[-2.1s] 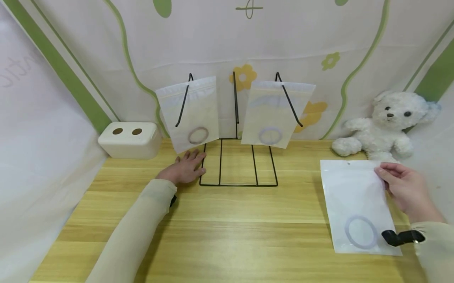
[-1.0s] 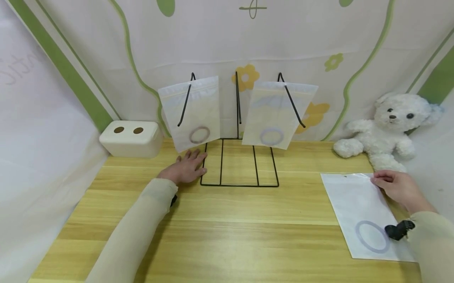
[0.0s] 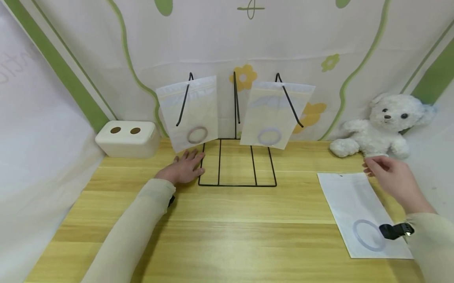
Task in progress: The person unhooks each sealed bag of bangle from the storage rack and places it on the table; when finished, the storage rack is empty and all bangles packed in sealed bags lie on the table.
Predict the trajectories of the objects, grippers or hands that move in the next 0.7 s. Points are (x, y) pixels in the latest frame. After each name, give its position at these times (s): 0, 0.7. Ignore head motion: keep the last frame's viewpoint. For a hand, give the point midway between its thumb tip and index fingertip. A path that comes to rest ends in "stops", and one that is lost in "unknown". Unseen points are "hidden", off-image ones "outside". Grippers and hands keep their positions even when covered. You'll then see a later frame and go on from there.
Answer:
right hand: (369, 162) (342, 125)

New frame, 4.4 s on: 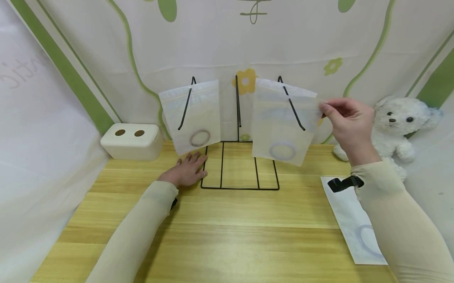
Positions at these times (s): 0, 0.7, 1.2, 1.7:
sealed bag with lavender bangle: (285, 130) (286, 139) (288, 144) (290, 151)
right hand: (324, 105) (328, 113) (332, 121) (335, 126)

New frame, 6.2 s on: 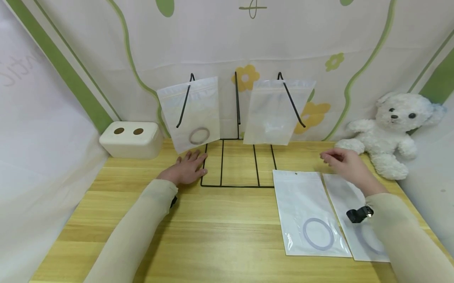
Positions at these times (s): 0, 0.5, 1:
right hand: (324, 156) (320, 124) (320, 85)

